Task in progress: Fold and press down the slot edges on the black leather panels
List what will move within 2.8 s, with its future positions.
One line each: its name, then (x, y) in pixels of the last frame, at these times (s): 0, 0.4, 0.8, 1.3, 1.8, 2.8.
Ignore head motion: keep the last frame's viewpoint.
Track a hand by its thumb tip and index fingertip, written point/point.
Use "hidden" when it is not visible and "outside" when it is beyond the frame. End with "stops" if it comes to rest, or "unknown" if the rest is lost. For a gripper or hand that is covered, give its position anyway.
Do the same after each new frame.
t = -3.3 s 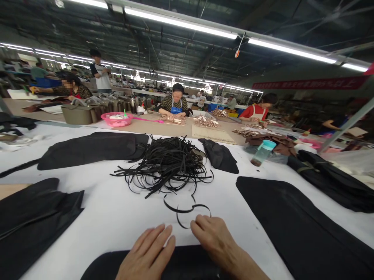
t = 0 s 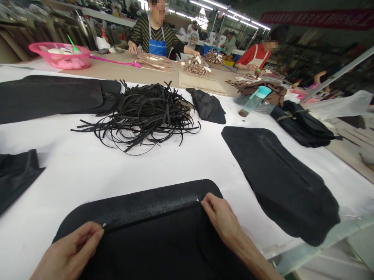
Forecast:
right hand: (206, 201)/(207, 211) (204, 201)/(207, 212) (200, 202)/(207, 213) (201, 203)/(206, 212) (201, 204)/(205, 210) (204, 222)/(185, 208)

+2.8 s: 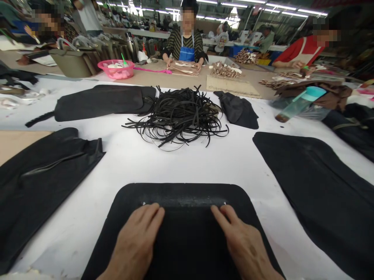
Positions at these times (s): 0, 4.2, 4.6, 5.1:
left hand: (149, 223)/(164, 210) (140, 198)/(140, 202) (139, 199)/(140, 202) (140, 198)/(145, 199)
right hand: (232, 225)/(212, 207) (229, 200)/(233, 210) (229, 198)/(234, 211) (231, 196)/(235, 207)

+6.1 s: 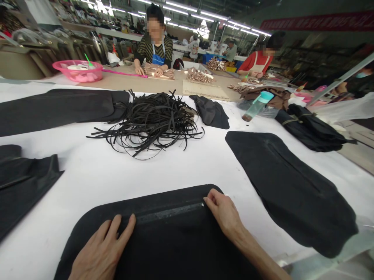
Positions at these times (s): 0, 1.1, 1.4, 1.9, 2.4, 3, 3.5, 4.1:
black leather panel with slot: (167, 245) (167, 245) (167, 245) (167, 245) (168, 245) (167, 249) (171, 256) (167, 251)
left hand: (103, 243)/(132, 218) (154, 227)/(167, 206) (130, 241)/(141, 214) (83, 246)/(106, 217) (155, 262)/(171, 239) (143, 253)/(162, 233) (183, 223)/(191, 219) (184, 221)/(191, 221)
right hand: (208, 198)/(212, 205) (191, 216)/(176, 205) (212, 214)/(199, 202) (211, 202)/(202, 200) (169, 198)/(169, 197) (185, 183)/(183, 189) (179, 188)/(187, 192) (206, 199)/(198, 198)

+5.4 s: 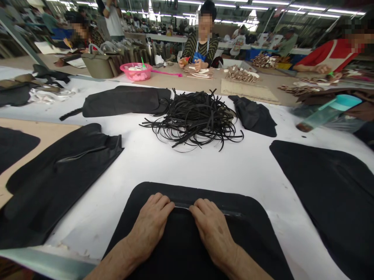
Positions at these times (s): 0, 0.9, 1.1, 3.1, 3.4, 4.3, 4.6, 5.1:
black leather panel with slot: (187, 240) (193, 241) (194, 242) (194, 239) (192, 241) (197, 243) (196, 242) (191, 236)
left hand: (168, 211)/(176, 211) (180, 226)/(188, 219) (180, 229)/(189, 218) (157, 228)/(167, 211) (145, 219)/(159, 209) (174, 227)/(191, 215) (160, 222)/(176, 213) (150, 203)/(162, 203)
right hand: (196, 213)/(189, 215) (197, 222)/(189, 217) (204, 225)/(196, 219) unknown

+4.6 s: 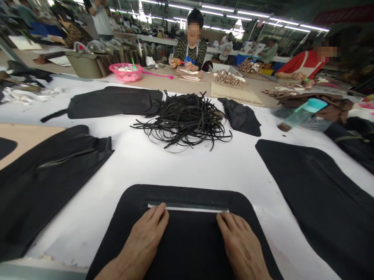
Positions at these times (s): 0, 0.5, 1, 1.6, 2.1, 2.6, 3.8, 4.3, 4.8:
black leather panel with slot: (188, 240) (184, 234) (183, 233) (183, 231) (183, 230) (183, 229) (187, 230) stops
left hand: (152, 223)/(169, 212) (143, 205)/(154, 204) (150, 204)/(155, 207) (150, 199)/(156, 199) (152, 197)/(154, 201) (152, 194)/(154, 200) (163, 213)/(178, 198) (163, 210)/(181, 196) (138, 208)/(152, 195)
right hand: (231, 230)/(215, 216) (168, 206)/(163, 209) (165, 201)/(162, 207) (186, 201)/(180, 202) (198, 200)/(197, 207) (199, 197)/(197, 204) (200, 194)/(198, 201) stops

